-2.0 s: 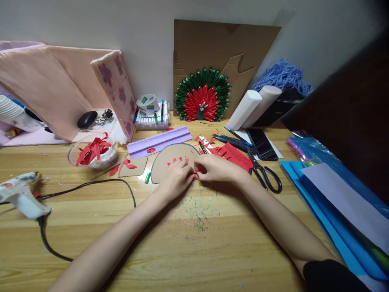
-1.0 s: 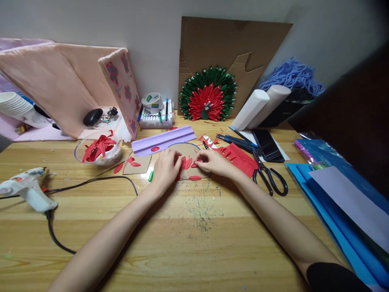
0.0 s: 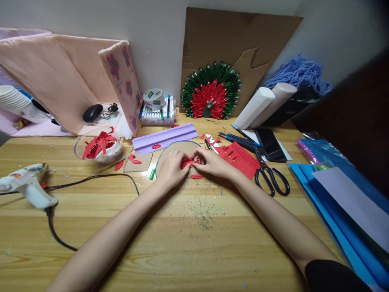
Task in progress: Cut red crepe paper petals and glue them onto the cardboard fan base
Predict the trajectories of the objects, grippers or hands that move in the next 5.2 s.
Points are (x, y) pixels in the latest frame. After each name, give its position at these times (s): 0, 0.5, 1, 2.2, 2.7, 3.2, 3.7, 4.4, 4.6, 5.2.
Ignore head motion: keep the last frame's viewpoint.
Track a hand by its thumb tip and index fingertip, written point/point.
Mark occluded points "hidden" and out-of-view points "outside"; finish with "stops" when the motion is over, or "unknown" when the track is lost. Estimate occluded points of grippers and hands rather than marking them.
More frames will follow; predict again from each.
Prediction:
left hand: (189, 164)/(189, 161) (190, 164)/(189, 162) (191, 164)/(189, 163) (164, 141)/(168, 140) (161, 140)/(166, 138) (165, 142)/(171, 141) (190, 165)/(191, 165) (195, 164)/(193, 165) stops
right hand: (195, 164)/(192, 160) (196, 159)/(195, 155) (203, 166)/(195, 162) (201, 172)/(193, 167) (202, 168)/(196, 165) (197, 163)/(194, 164) stops

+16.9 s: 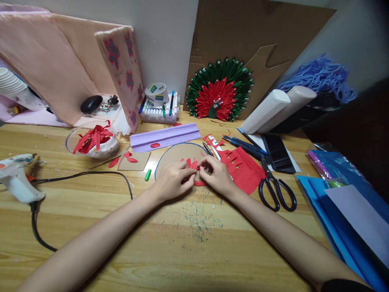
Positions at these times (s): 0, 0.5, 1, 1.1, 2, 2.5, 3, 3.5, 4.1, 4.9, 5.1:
left hand: (193, 176)/(195, 174) (194, 178)/(197, 176) (195, 180)/(197, 176) (195, 179)/(197, 175) (195, 178)/(197, 174) (189, 170)/(189, 172) (188, 167)/(188, 166) (193, 167)/(192, 168) (183, 158)/(184, 164) (145, 142)/(146, 138) (146, 136)/(148, 138)
right hand: (201, 169)/(199, 168) (201, 167)/(200, 166) (204, 163)/(200, 164) (206, 164)/(200, 168) (212, 163)/(205, 168) (203, 165)/(202, 158) (201, 167)/(203, 169) (201, 166)/(203, 169) (200, 167)/(197, 169) (203, 165)/(200, 163) (202, 165)/(200, 164)

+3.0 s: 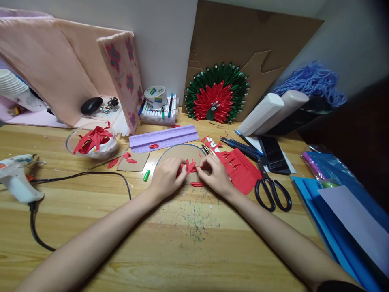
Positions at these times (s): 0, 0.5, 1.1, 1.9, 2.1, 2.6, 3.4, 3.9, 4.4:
pleated purple paper: (163, 138) (163, 138) (163, 138) (168, 138) (167, 138) (208, 114) (234, 123) stops
left hand: (186, 167)/(186, 167) (191, 168)/(190, 169) (181, 159)/(182, 164) (145, 143)/(145, 139) (145, 137)/(147, 139) (174, 111)/(173, 114) (208, 147)/(210, 149) (211, 146)/(212, 147) (228, 165)/(228, 160)

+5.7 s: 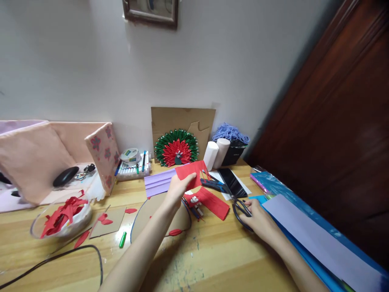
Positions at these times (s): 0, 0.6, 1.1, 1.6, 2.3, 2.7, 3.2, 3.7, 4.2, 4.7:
black scissors: (237, 205) (185, 202) (185, 194) stops
notched red crepe paper sheet: (192, 174) (161, 162) (167, 166) (166, 166) (163, 164) (166, 165) (167, 165) (171, 165) stops
left hand: (198, 172)/(195, 169) (170, 157)/(168, 155) (175, 160)/(173, 158) (175, 160)/(173, 159) (173, 161)/(170, 161) (175, 163)/(168, 162) (176, 165)/(169, 163) (176, 165)/(170, 161) (177, 167)/(172, 162) (172, 164)/(166, 160)
right hand: (239, 212)/(244, 205) (190, 195)/(173, 212) (193, 189)/(173, 205) (196, 187)/(176, 205) (185, 195)/(180, 204) (191, 192)/(178, 206) (185, 193)/(180, 204) (188, 192)/(180, 206) (184, 193)/(181, 203) (183, 197)/(182, 207)

